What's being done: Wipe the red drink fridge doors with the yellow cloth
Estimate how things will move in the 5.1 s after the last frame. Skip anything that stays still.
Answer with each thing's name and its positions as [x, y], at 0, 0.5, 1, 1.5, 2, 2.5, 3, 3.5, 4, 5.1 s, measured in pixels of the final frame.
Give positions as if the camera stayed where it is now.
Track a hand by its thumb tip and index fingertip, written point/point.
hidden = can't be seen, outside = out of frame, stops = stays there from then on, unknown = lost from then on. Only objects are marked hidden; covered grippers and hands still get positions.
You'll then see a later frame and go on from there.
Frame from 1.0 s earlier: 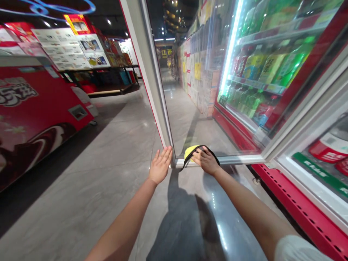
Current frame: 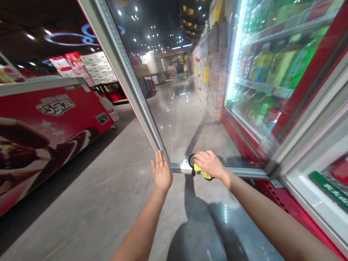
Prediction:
yellow cloth with black trim: [201, 167] [245, 132] [248, 149] [243, 161] [250, 166] [251, 161] [256, 151] [256, 148] [245, 150] [235, 168]
left hand: [166, 167]/[164, 153] [202, 163]/[205, 150] [201, 165]/[205, 152] [206, 163]/[217, 151] [209, 167]/[224, 160] [209, 166]/[222, 159] [207, 167]/[221, 160] [207, 167]/[221, 160] [208, 168]/[222, 160] [201, 171]/[214, 163]
right hand: [198, 163]/[194, 163] [255, 131]/[266, 116] [244, 149]/[251, 139] [242, 161]/[257, 154] [253, 162]/[269, 158] [254, 160]/[267, 157] [258, 147]/[274, 147] [249, 147]/[264, 139] [242, 149]/[248, 138] [248, 166]/[258, 163]

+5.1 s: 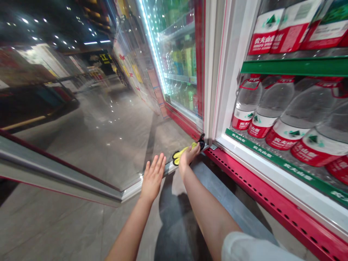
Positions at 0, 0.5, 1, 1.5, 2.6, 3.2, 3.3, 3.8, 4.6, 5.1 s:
yellow cloth with black trim: [185, 153] [172, 162] [163, 165] [155, 170] [131, 178] [123, 185] [121, 178] [125, 170] [164, 147] [191, 141]
left hand: [157, 173]/[165, 159] [141, 184]/[150, 170] [133, 187]/[142, 173] [124, 191]/[133, 176] [100, 202]/[110, 181] [97, 202]/[91, 186] [97, 201]/[91, 186] [98, 202]/[91, 187] [141, 185]/[146, 159] [145, 178]/[150, 158]
right hand: [192, 147]/[198, 142] [180, 155]/[189, 148] [169, 157]/[178, 148] [157, 184]/[147, 181] [132, 191]/[122, 194] [122, 195]/[111, 196] [124, 187]/[108, 188] [127, 184]/[112, 183] [166, 158]/[155, 155] [186, 146]/[183, 139]

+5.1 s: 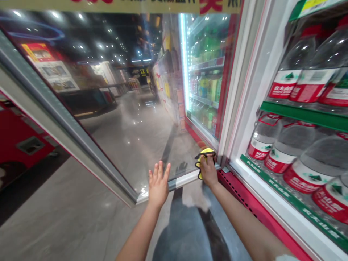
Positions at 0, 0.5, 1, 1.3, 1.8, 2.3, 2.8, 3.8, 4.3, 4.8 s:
yellow cloth with black trim: [206, 158] [211, 157] [216, 141] [215, 145] [215, 136] [205, 141] [190, 153] [173, 151] [151, 161] [138, 161]
left hand: [161, 182]/[169, 165] [171, 181]/[179, 167] [170, 179]/[178, 166] [170, 179]/[178, 166] [169, 179]/[178, 166] [169, 180]/[179, 166] [169, 183]/[179, 165] [140, 184]/[150, 167] [124, 192]/[119, 176] [118, 195]/[114, 177]
right hand: [200, 162]/[198, 155] [206, 158]/[210, 148] [209, 148]/[213, 136] [210, 148]/[210, 138] [208, 140]/[212, 129] [202, 148]/[197, 139] [187, 162]/[181, 153] [171, 159]/[161, 152] [152, 170]/[141, 163] [134, 172]/[123, 169]

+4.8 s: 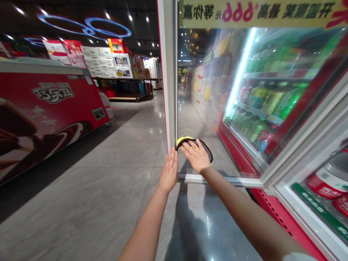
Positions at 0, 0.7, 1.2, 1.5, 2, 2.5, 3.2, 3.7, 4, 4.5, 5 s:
yellow cloth with black trim: [191, 146] [199, 129] [223, 117] [200, 124] [191, 119] [201, 102] [231, 122] [252, 126] [264, 132] [280, 133] [302, 123]
left hand: [170, 168]/[177, 152] [172, 167]/[177, 150] [175, 165]/[178, 149] [177, 160]/[178, 144] [178, 159]/[177, 141] [180, 148]/[179, 130] [213, 142]/[217, 117] [212, 147]/[213, 122] [214, 147]/[212, 123] [221, 153]/[210, 125] [220, 152]/[212, 127]
right hand: [186, 155]/[178, 149] [196, 140]/[189, 130] [215, 127]/[212, 114] [196, 133]/[186, 124] [187, 128]/[180, 118] [195, 116]/[190, 103] [226, 133]/[220, 121] [249, 139]/[239, 128] [265, 140]/[255, 129] [277, 144]/[270, 131] [295, 128]/[294, 116]

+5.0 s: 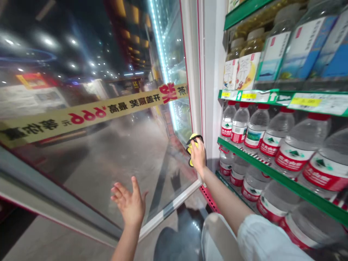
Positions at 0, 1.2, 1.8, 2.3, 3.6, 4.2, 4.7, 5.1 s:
yellow cloth with black trim: [195, 146] [196, 161] [194, 163] [189, 151] [170, 140] [162, 151] [158, 156] [144, 150]
left hand: [147, 191]/[132, 178] [149, 192]/[134, 177] [151, 193]/[135, 178] [147, 192]/[136, 179] [146, 194]/[139, 182] [145, 194]/[139, 181] [147, 194]/[140, 180] [149, 195]/[143, 180]
right hand: [192, 151]/[189, 142] [194, 158]/[196, 146] [192, 162]/[193, 152] [187, 150]/[185, 141] [167, 149]/[164, 141] [159, 159]/[155, 152] [153, 165]/[150, 156] [136, 166]/[135, 153]

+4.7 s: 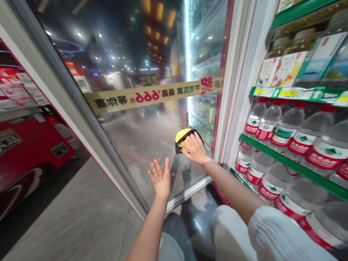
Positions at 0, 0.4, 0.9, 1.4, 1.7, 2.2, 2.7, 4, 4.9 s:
yellow cloth with black trim: [186, 139] [177, 131] [162, 133] [152, 138] [144, 133] [138, 144] [127, 155] [129, 141] [145, 126]
left hand: [171, 173]/[166, 160] [172, 174]/[168, 160] [166, 175]/[168, 160] [151, 181]/[159, 167] [138, 185]/[145, 171] [124, 189]/[127, 173] [127, 190]/[126, 173] [119, 176]/[110, 162] [130, 155]/[124, 135]
right hand: [182, 146]/[180, 139] [170, 144]/[170, 133] [159, 143]/[154, 137] [150, 146]/[141, 143] [143, 147]/[133, 141] [137, 156]/[126, 153] [130, 164]/[117, 169] [123, 153]/[111, 144] [139, 134]/[131, 127]

